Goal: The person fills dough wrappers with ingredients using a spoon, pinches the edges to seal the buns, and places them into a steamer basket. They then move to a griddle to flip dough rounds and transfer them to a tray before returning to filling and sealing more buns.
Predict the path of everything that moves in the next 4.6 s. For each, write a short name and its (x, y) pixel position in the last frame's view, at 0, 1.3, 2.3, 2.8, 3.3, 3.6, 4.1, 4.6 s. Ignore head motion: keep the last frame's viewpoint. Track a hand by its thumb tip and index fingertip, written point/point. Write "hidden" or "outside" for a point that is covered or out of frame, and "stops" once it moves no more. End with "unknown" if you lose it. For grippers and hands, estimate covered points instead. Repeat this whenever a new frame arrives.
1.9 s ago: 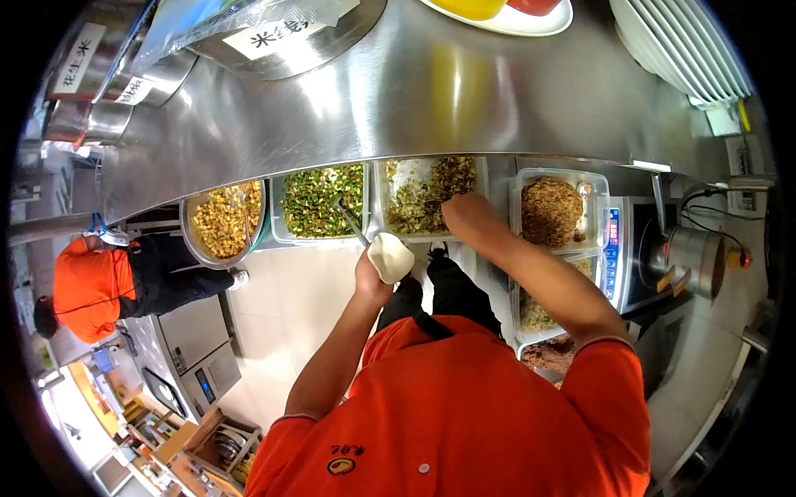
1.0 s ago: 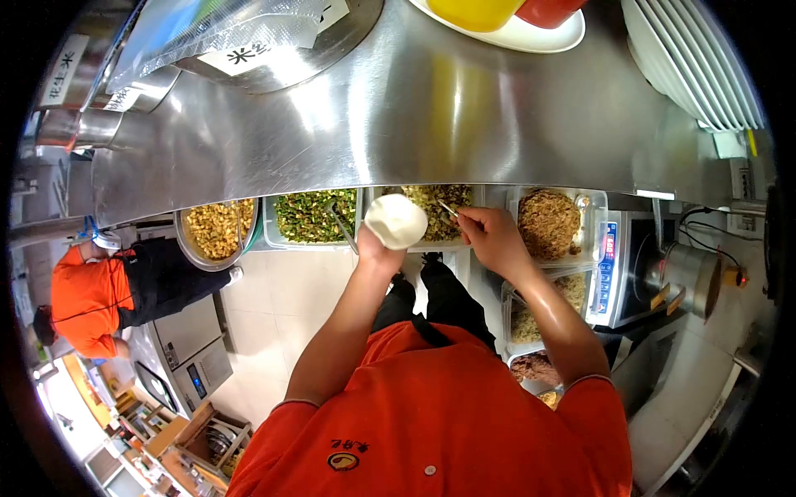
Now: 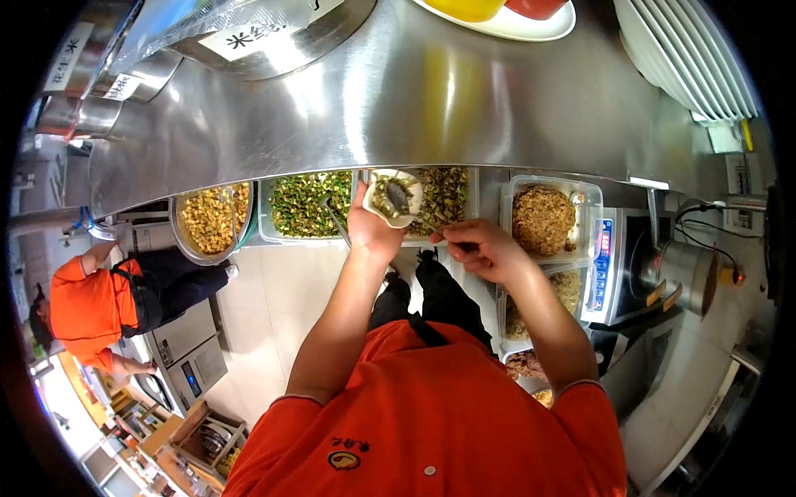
white dough wrapper / filled bun: (393, 198) (391, 194) (385, 203) (362, 261) (367, 307) (368, 324) stops
metal spoon: (415, 214) (418, 208) (405, 220) (441, 236) stops
left hand: (365, 179)/(393, 167) (373, 176)/(390, 161) (363, 179)/(387, 172) (338, 235)/(365, 226) (357, 268)/(379, 269) (347, 283)/(384, 284) (359, 291)/(388, 299) (366, 290)/(393, 293)
right hand: (449, 229)/(438, 238) (445, 235)/(440, 219) (435, 232)/(425, 240) (399, 245)/(398, 232) (389, 296)/(390, 285) (390, 305)/(396, 298) (388, 311)/(388, 302) (389, 310)/(388, 302)

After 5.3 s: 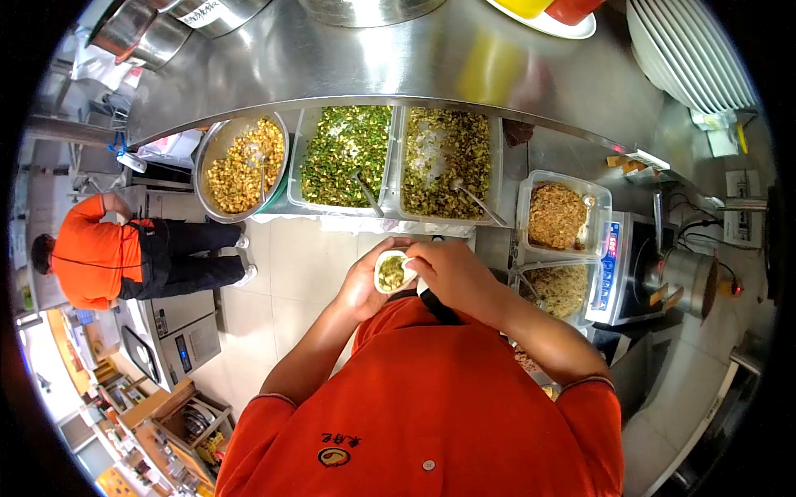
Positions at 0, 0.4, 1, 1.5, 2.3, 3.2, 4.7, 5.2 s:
white dough wrapper / filled bun: (393, 272) (386, 268) (381, 254) (384, 253) (383, 269) (395, 272) (265, 414) outside
left hand: (382, 237)/(408, 247) (378, 233)/(400, 242) (385, 249)/(395, 229) (386, 247)/(398, 228) (359, 225)/(392, 237) (382, 228)/(408, 244) (238, 401)/(257, 387) outside/(276, 494)
right hand: (411, 261)/(412, 258) (407, 270)/(401, 254) (404, 252)/(402, 246) (407, 253)/(407, 245) (398, 263)/(400, 261) (413, 264)/(415, 262) (264, 429)/(237, 414) outside

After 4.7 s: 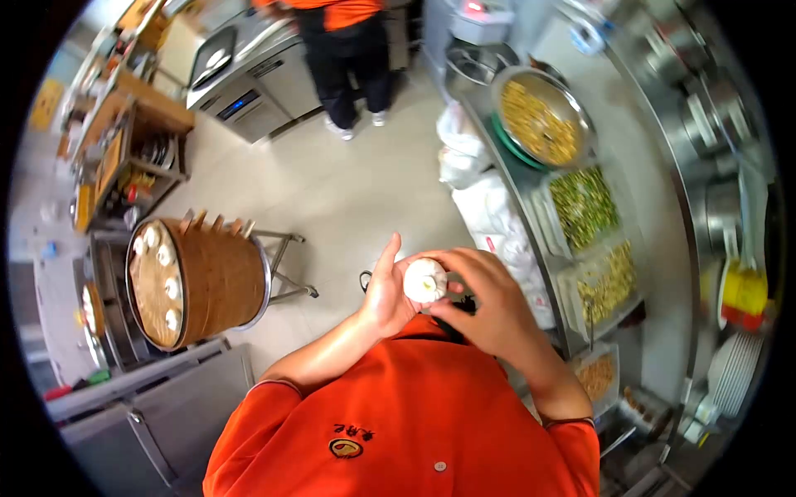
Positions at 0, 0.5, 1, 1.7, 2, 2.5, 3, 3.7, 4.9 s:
white dough wrapper / filled bun: (424, 281) (153, 297) (133, 278) (132, 273) (132, 273) (132, 273) (132, 273) hidden hidden
left hand: (394, 230)/(449, 252) (165, 335)/(177, 312) (209, 400)/(208, 377) (207, 378)/(213, 362) (246, 429)/(246, 416) outside outside outside outside
right hand: (442, 301)/(446, 254) (153, 301)/(139, 292) (133, 278)/(124, 275) (75, 393)/(80, 392) outside (278, 422)/(283, 420) (310, 480)/(313, 478) outside outside

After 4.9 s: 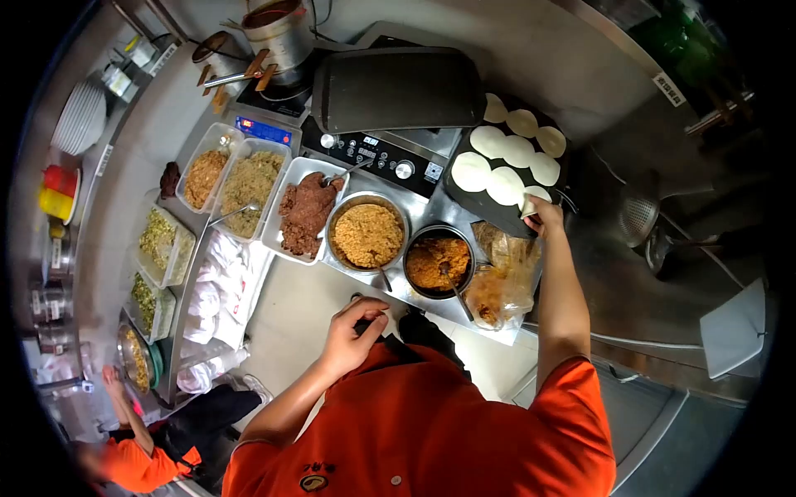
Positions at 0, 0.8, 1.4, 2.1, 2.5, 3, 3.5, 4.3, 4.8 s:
white dough wrapper: (535, 201) (522, 190) (525, 204) (517, 204) (516, 208) (546, 225) (474, 268) (232, 348) (202, 348)
white dough wrapper: (505, 185) (499, 178) (497, 190) (496, 203) (491, 214) (486, 201) (511, 207) stops
left hand: (383, 315)/(386, 304) (458, 248)/(456, 240) (507, 191)/(509, 194) (495, 188)/(497, 190) (497, 189)/(500, 189) (496, 196)/(482, 179) (475, 238)/(476, 239) (203, 342)/(207, 327) (181, 348)/(186, 336)
right hand: (530, 191)/(531, 194) (530, 178)/(525, 171) (536, 192)/(528, 185) (531, 190)/(519, 185) (532, 194)/(518, 188) (567, 215)/(552, 201) (487, 262)/(479, 251) (214, 350)/(202, 330) (194, 344)/(201, 339)

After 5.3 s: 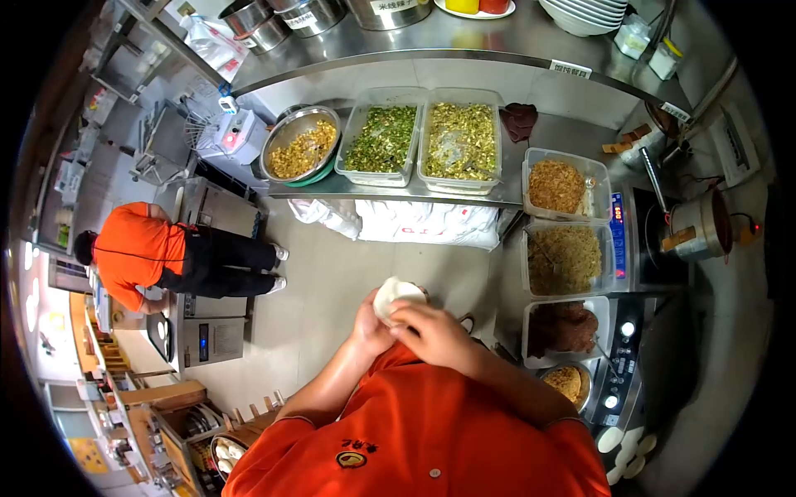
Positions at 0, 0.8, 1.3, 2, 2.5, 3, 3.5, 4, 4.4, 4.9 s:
metal spoon: hidden (479, 163) (479, 163) (454, 144) (458, 135) (464, 124) (446, 125) (449, 120) (447, 121) (448, 151)
white dough wrapper: (397, 299) (376, 176) (388, 154) (394, 174) (418, 180) (424, 138) (441, 114) (436, 112) (433, 119) (410, 128)
left hand: (385, 287)/(409, 284) (359, 155)/(388, 155) (383, 150)/(404, 148) (384, 159)/(401, 155) (404, 165)/(423, 165) (412, 127)/(427, 123) (426, 95)/(441, 91) (421, 95)/(438, 93) (419, 104)/(435, 99) (398, 117)/(412, 110)
right hand: (399, 326)/(401, 317) (395, 174)/(398, 178) (389, 161)/(389, 157) (461, 159)/(464, 161) (459, 174)/(458, 180) (473, 125)/(472, 133) (462, 134)/(455, 140) (468, 129)/(462, 136) (464, 130)/(456, 137) (479, 139)/(481, 140)

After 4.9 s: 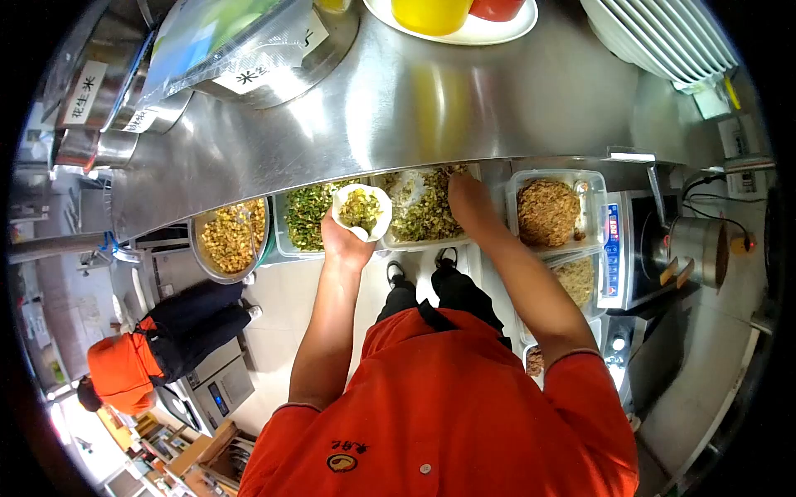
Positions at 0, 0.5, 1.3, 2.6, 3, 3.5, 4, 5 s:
metal spoon: (418, 221) (420, 232) (405, 224) (410, 201) (408, 200) (414, 189) (408, 202) (392, 237)
white dough wrapper: (361, 211) (351, 221) (389, 203) (372, 216) (357, 218) (337, 243) (337, 243) (374, 221)
left hand: (340, 197)/(357, 181) (331, 207)/(350, 189) (365, 181)/(382, 169) (354, 194)/(371, 186) (334, 204)/(353, 188) (315, 233)/(330, 216) (316, 233)/(332, 215) (350, 203)/(370, 191)
right hand: (454, 183)/(456, 182) (435, 236)/(436, 235) (437, 241)/(430, 243) (440, 215)/(431, 223) (443, 211)/(434, 223) (427, 206)/(429, 204) (428, 228)/(433, 229) (428, 249)/(417, 258)

